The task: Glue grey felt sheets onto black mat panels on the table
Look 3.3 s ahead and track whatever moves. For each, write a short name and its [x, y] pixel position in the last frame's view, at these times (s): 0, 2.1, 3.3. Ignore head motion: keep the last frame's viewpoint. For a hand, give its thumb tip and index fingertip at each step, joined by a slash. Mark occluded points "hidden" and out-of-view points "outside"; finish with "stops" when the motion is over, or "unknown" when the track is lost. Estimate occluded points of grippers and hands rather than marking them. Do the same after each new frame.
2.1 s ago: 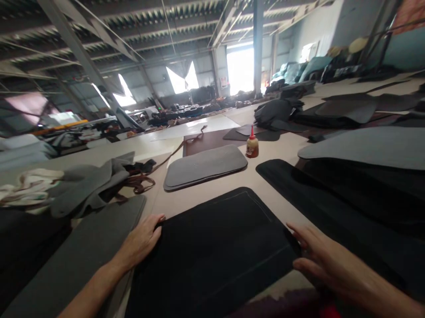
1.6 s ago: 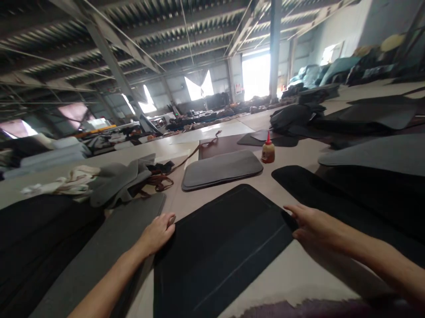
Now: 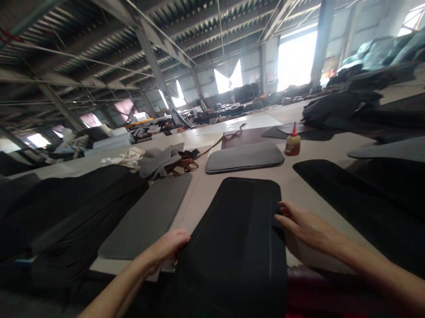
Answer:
black mat panel: [239, 243] [272, 226] [272, 226]
black fabric strip: [264, 243] [270, 197] [258, 196]
right hand: [276, 213]/[275, 208] [259, 200]/[259, 202] [242, 181]/[242, 185]

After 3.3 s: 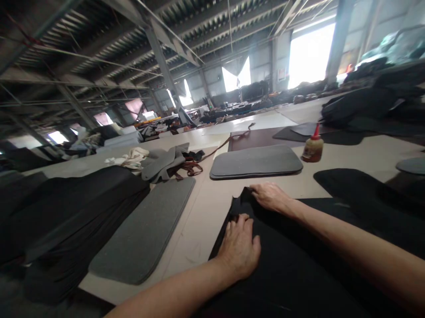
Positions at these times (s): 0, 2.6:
black fabric strip: [272, 212] [305, 94]
left hand: [256, 237]/[254, 222] [257, 192]/[244, 167]
right hand: [253, 192]/[252, 196] [306, 88]/[308, 76]

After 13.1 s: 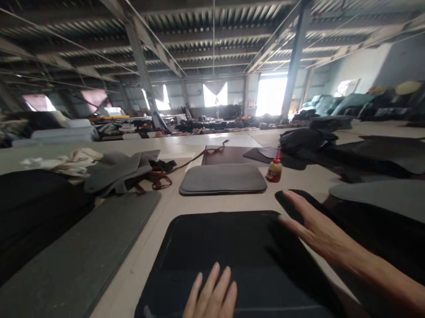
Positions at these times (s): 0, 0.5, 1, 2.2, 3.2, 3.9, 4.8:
glue bottle with red nozzle: [274, 170] [268, 166] [263, 162] [199, 210] [236, 201] [289, 202] [262, 278]

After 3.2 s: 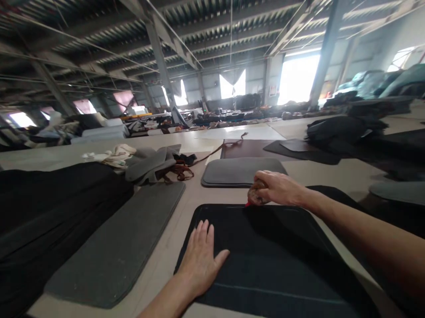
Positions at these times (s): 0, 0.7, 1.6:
glue bottle with red nozzle: [258, 193] [318, 198] [282, 271]
left hand: [226, 250]/[213, 226] [225, 249]/[213, 227] [184, 253]/[187, 250]
right hand: [260, 190]/[258, 185] [315, 196]/[314, 190] [282, 251]/[282, 236]

